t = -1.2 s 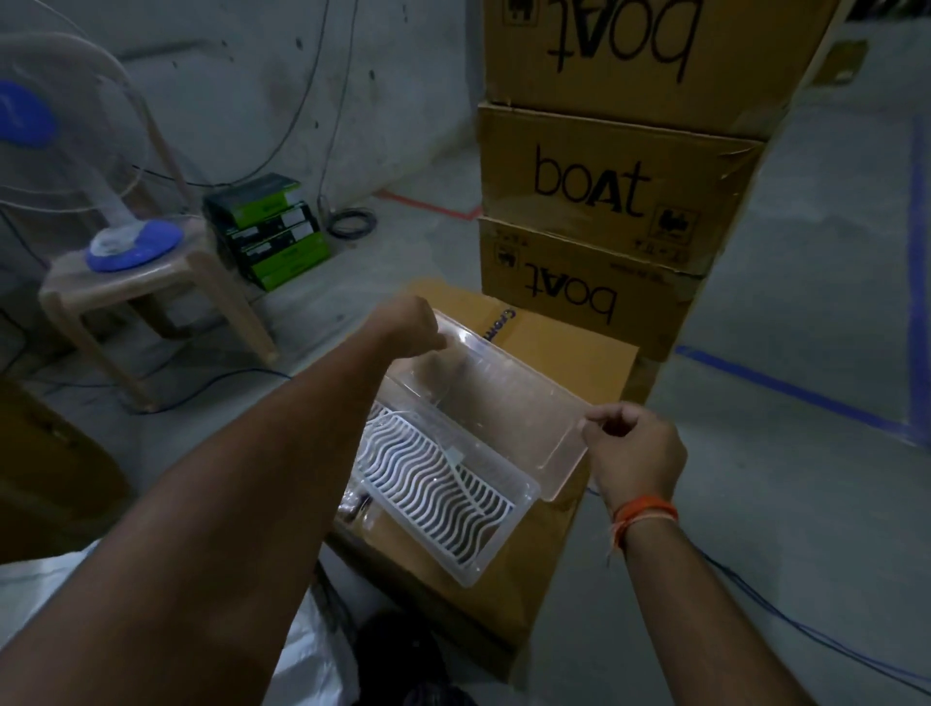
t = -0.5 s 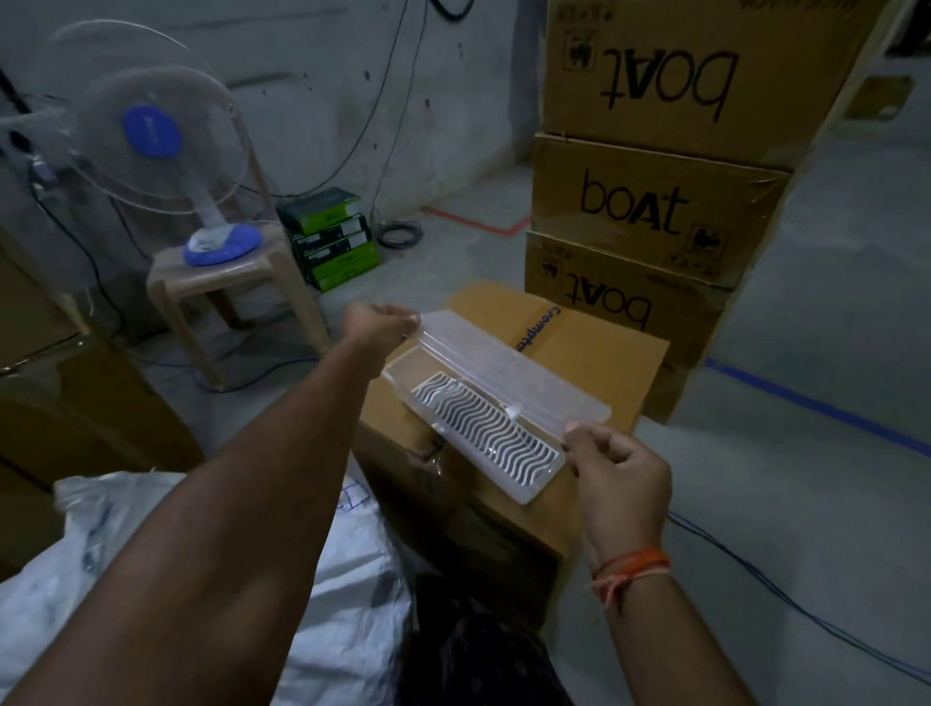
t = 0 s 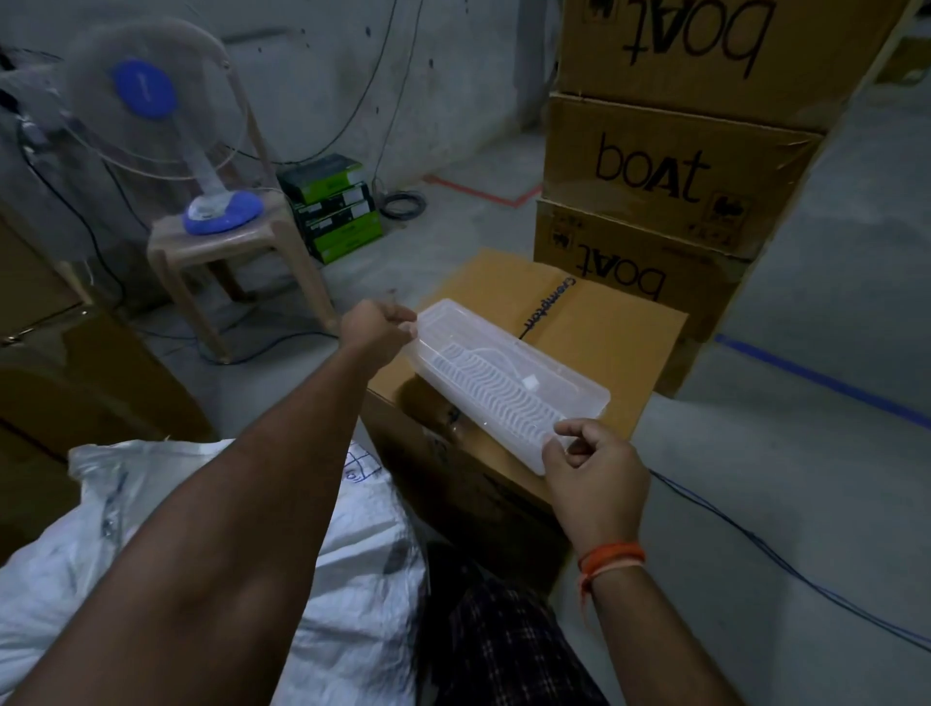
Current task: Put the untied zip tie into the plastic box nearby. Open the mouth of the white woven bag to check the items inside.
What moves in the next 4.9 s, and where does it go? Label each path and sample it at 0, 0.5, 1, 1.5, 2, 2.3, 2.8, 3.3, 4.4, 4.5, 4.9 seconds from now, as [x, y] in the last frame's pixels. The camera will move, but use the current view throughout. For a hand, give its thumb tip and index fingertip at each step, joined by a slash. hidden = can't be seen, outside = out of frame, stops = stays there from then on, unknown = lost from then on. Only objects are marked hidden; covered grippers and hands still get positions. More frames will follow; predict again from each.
clear plastic box with hinged lid: [502, 386] [503, 389] [500, 387] [477, 371] stops
white woven bag: [320, 582] [320, 582] [320, 582] [320, 582] [320, 582] [320, 582] [264, 622] [250, 636] [259, 634] [264, 626] [246, 635]
left hand: [411, 328]/[407, 319] [408, 335]/[409, 323] [415, 328]/[420, 319] [265, 417]/[273, 398] [75, 570]/[88, 530] [99, 560]/[106, 521] [143, 554]/[144, 512] [36, 618]/[33, 583] outside outside outside
right hand: [552, 434]/[554, 428] [552, 445]/[555, 435] [584, 405]/[584, 395] [435, 436]/[434, 420] [197, 547]/[182, 542] [176, 536]/[163, 528] [160, 541]/[178, 522] [139, 588]/[121, 569] outside outside outside

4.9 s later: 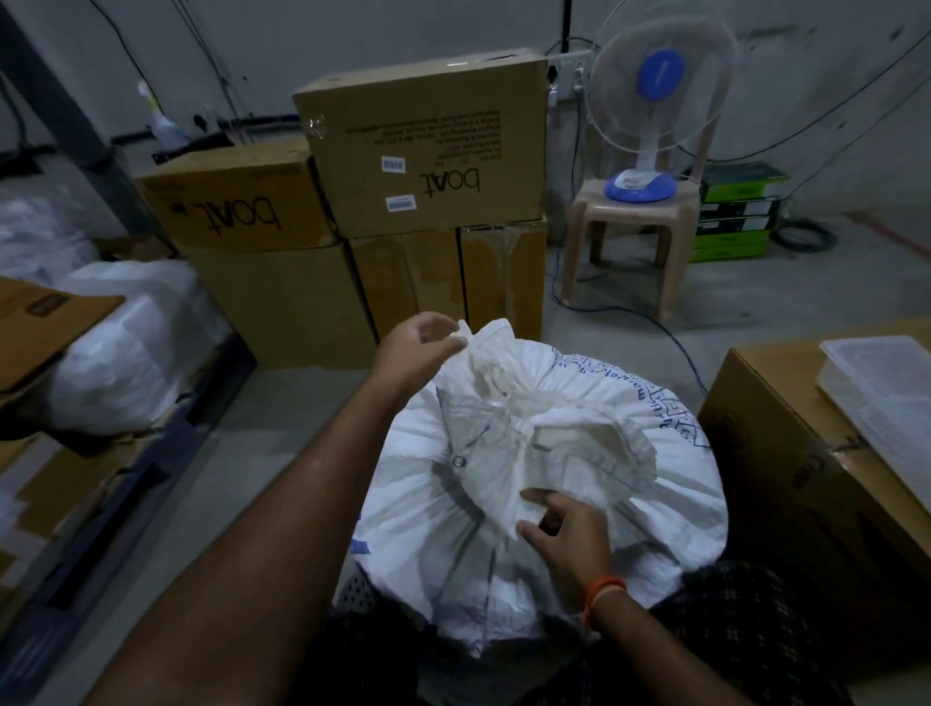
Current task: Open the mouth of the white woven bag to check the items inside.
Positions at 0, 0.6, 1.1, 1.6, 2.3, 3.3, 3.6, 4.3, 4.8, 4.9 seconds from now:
white woven bag: [535, 485] [533, 489] [529, 490] [529, 492] [532, 500] [530, 496] [530, 497] [536, 505] stops
left hand: [462, 340]/[458, 331] [449, 399]/[455, 376] [454, 407]/[461, 376] [443, 415]/[444, 368] [390, 481]/[376, 417] [487, 522]/[511, 454] [485, 479]/[508, 477] [420, 501]/[451, 499] [449, 367]/[451, 354] [448, 370]/[452, 361]
right hand: [519, 527]/[520, 495] [529, 514]/[534, 513] [567, 409]/[552, 399] [587, 387]/[570, 361] [650, 451]/[645, 412] [590, 480]/[546, 440] [565, 469]/[546, 466] [592, 578]/[587, 569] [571, 355]/[566, 352] [577, 355]/[573, 351]

